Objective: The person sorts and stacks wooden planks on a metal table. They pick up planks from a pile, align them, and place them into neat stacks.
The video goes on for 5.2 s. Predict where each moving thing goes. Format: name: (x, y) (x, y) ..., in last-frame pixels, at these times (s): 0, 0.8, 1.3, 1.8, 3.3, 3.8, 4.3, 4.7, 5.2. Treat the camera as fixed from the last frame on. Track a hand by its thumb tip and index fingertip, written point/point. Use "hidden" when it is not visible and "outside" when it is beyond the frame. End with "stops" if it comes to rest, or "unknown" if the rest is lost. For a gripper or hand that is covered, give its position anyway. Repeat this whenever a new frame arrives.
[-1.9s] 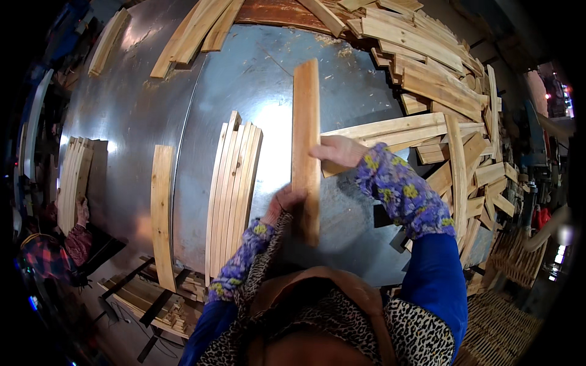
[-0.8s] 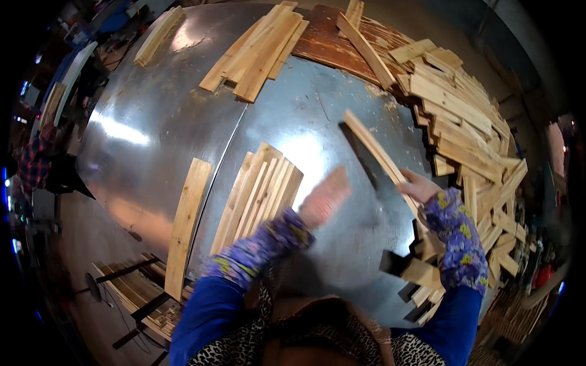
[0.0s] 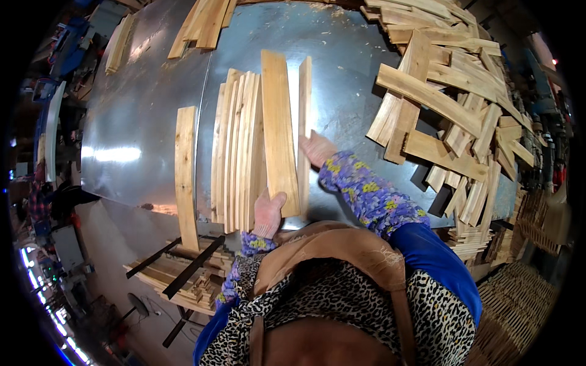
wooden plank: (277, 133) (248, 96) (184, 140) (190, 151) stops
wooden plank: (305, 133) (264, 132) (264, 132) (264, 132) hidden hidden hidden hidden hidden
wooden plank: (446, 156) (446, 156) (380, 108) (303, 116) (252, 145) hidden hidden hidden hidden
wooden plank: (409, 96) (409, 96) (409, 96) (327, 96) (293, 92) (203, 126) (180, 147) stops
wooden plank: (386, 117) (386, 117) (386, 117) (331, 128) (270, 125) (270, 125) (270, 125) (270, 125) hidden
wooden plank: hidden hidden hidden hidden (352, 46) (375, 65) (340, 111) (287, 128) (249, 59)
wooden plank: hidden hidden hidden hidden (342, 55) (342, 55) (342, 55) (359, 80) (266, 113)
left hand: (282, 193)/(280, 185) (273, 145)/(263, 116) (197, 162)/(173, 148) (302, 159)/(289, 151) (320, 126)/(314, 117) (192, 179)/(190, 171) (345, 131)/(344, 130) (284, 176)/(268, 164) (257, 151)/(250, 150)
right hand: (295, 140)/(302, 137) (288, 126)/(281, 115) (392, 119)/(388, 93) (344, 133)/(360, 109) (319, 101)/(315, 106) (382, 73)/(377, 49) (348, 115)/(339, 95) (381, 112)/(384, 89) (273, 151)/(286, 143)

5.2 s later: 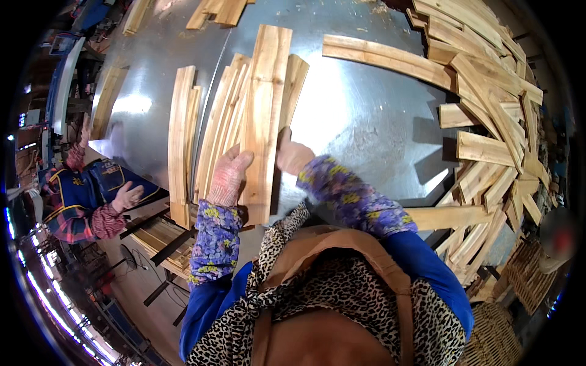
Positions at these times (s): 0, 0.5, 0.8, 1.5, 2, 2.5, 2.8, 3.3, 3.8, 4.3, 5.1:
wooden plank: (264, 124) (292, 76) (278, 88) (226, 120) (211, 249) hidden hidden hidden hidden hidden hidden
wooden plank: (389, 57) (371, 58) (372, 62) (375, 5) outside outside outside outside (309, 34) (312, 27) (304, 17)
wooden plank: hidden hidden hidden hidden hidden (405, 40) (321, 77) (267, 70) (267, 70) (267, 70) hidden
wooden plank: hidden hidden hidden hidden (362, 2) (362, 2) (362, 2) (362, 2) (362, 2) (362, 2) outside
left hand: (254, 154)/(250, 146) (280, 112)/(282, 112) (275, 125)/(283, 119) (241, 140)/(244, 134) (213, 243)/(216, 245) (191, 246)/(192, 252) (162, 233)/(162, 240) (290, 86)/(289, 77) (315, 38)/(315, 40) (313, 21)/(314, 24) (285, 32)/(288, 30)
right hand: (276, 149)/(292, 140) (406, 69)/(406, 50) (377, 62)/(388, 68) (412, 30)/(417, 25) (344, 23)/(348, 16) (404, 57)/(408, 62) (307, 84)/(317, 85) (306, 26)/(328, 16) (330, 45)/(332, 38) (387, 4)/outside (362, 17)/(359, 0)

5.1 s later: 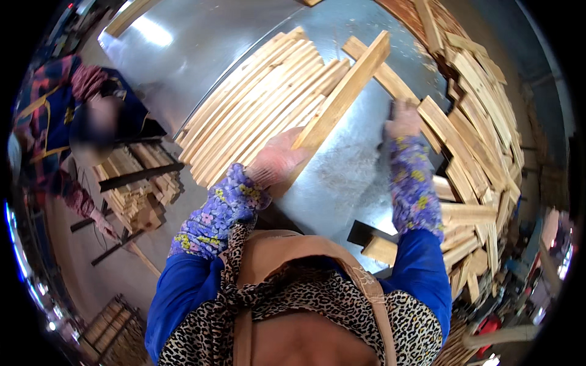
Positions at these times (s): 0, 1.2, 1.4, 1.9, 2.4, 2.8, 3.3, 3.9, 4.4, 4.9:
wooden plank: (334, 110) (331, 125) (331, 125) hidden hidden hidden hidden hidden hidden hidden
wooden plank: (389, 82) (363, 48) (363, 48) (339, 39) outside outside stops
wooden plank: hidden (412, 85) (371, 108) (337, 115) (328, 117) (308, 111) (327, 109) (296, 84) (294, 100) (266, 114)
wooden plank: hidden hidden hidden hidden (435, 104) (423, 96) (363, 125) (309, 99) (303, 105) (275, 117)
wooden plank: hidden hidden hidden hidden hidden hidden (447, 126) (405, 65) (312, 110) (283, 120)
wooden plank: hidden hidden hidden hidden hidden hidden hidden hidden (431, 196) (420, 128)
left hand: (310, 154)/(312, 137) (341, 177)/(333, 155) (366, 144)/(372, 131) (307, 176)/(306, 168) (292, 181)/(293, 174) (279, 166)/(281, 157) (301, 150)/(308, 149) (288, 158)/(272, 138) (292, 153)/(279, 128) (257, 127)/(280, 137)
right hand: (395, 121)/(401, 98) (405, 109)/(418, 99) (388, 121)/(380, 123) (366, 101)/(377, 83) (341, 17)/(355, 16) (421, 117)/(430, 93) (340, 149)/(326, 132) (422, 108)/(427, 110) (364, 185)/(361, 171) (429, 153)/(442, 125)

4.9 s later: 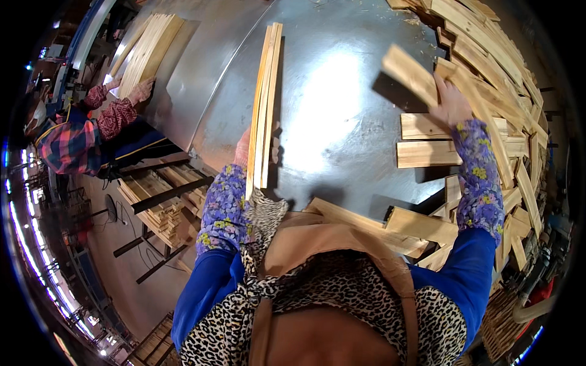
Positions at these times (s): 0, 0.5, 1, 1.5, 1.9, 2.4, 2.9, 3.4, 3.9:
wooden plank: (259, 110) (262, 109) (244, 103) (233, 69) (233, 69) (233, 69) (233, 69) (233, 69) hidden
wooden plank: (266, 110) (266, 109) (264, 103) (264, 103) (263, 89) (277, 69) (294, 63) (324, 85) (309, 99)
wooden plank: (273, 110) (270, 105) (296, 102) (238, 127) (219, 95) (222, 84) stops
wooden plank: (414, 80) (267, 104) (296, 98) (224, 117) (212, 84) hidden hidden hidden hidden
wooden plank: outside outside outside outside outside outside outside (289, 48) (301, 91)
left hand: (253, 123)/(278, 127) (256, 113)/(278, 116) (237, 120)/(240, 114) (226, 116)/(241, 103) (217, 130)/(203, 112) outside outside (217, 94)/(228, 97) (241, 130)/(248, 115)
right hand: (433, 104)/(437, 70) (257, 85)/(285, 83) (296, 103)/(295, 102) (260, 129)/(245, 138) (242, 115)/(279, 90) (274, 116)/(294, 93) (284, 114)/(307, 95) (306, 96)/(325, 92) (387, 216)/(398, 192)

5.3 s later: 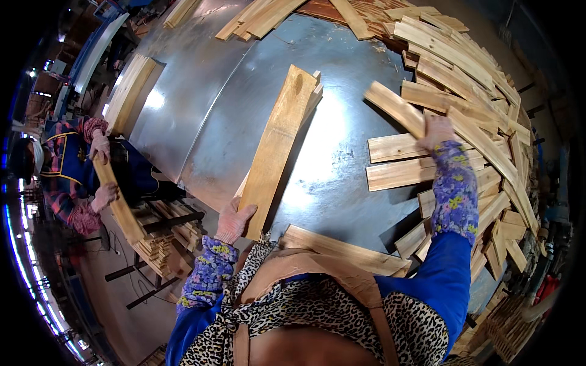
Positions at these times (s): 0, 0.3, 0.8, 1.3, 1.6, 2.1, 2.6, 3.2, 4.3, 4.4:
wide wooden plank: (277, 146) (272, 143) (449, 250) (406, 329) (409, 322) hidden hidden hidden hidden hidden
wooden plank: (401, 112) (311, 158) hidden hidden hidden (300, 180) (300, 180) (300, 180) hidden hidden
wooden plank: (339, 252) (339, 252) (339, 252) (339, 252) (339, 252) (339, 252) (348, 254) (291, 168) (322, 165) (315, 165)
wooden plank: hidden hidden hidden hidden hidden (389, 150) (389, 150) (388, 170) (341, 178) (335, 177)
left hand: (251, 208)/(249, 203) (249, 197)/(251, 194) (372, 282)/(381, 268) (372, 308)/(375, 302) (368, 309)/(368, 301) (389, 298)/(396, 290) (319, 269)/(317, 249) (287, 222)/(270, 193) (300, 224)/(288, 193) (296, 222)/(283, 191)
right hand: (417, 143)/(423, 117) (311, 149)/(316, 144) (405, 280)/(409, 272) (402, 330)/(399, 330) (405, 321)/(401, 325) (401, 322)/(404, 324) (379, 288)/(383, 276) (365, 188)/(374, 184) (371, 120)/(382, 108) (369, 127)/(379, 115)

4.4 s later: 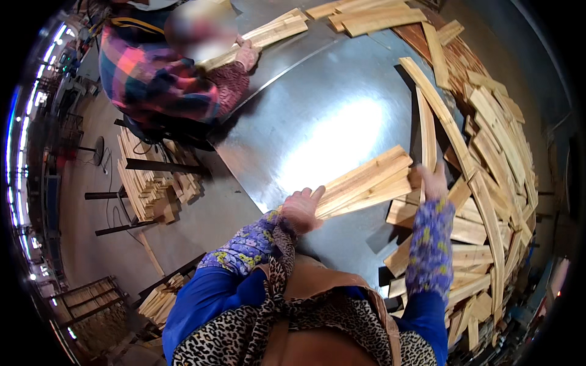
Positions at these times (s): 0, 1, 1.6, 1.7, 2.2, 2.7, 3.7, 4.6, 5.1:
wooden plank: (428, 137) (436, 149) hidden hidden hidden hidden hidden hidden hidden
wooden plank: hidden hidden (450, 148) (452, 151) (434, 157) (425, 173) (354, 115) (340, 97) (321, 104)
wooden plank: hidden (418, 101) (418, 101) (418, 101) (418, 101) (418, 101) (418, 111) (354, 104) (324, 127)
wooden plank: hidden hidden hidden hidden hidden hidden hidden (424, 119) (432, 151)
left hand: (323, 221)/(322, 188) (254, 80)/(246, 65) (249, 94)/(241, 78) (251, 97)/(243, 81) (271, 75)/(273, 67) (209, 60)/(209, 51) (336, 163)/(338, 144) (333, 139)/(333, 131) (322, 137)/(322, 134)
right hand: (421, 169)/(432, 163) (327, 191)/(345, 181) (394, 141)/(402, 130) (425, 141)/(442, 120) (435, 167)/(452, 138) (433, 186)/(436, 160) (439, 158)/(454, 139) (427, 157)/(439, 155) (430, 153)/(439, 164)

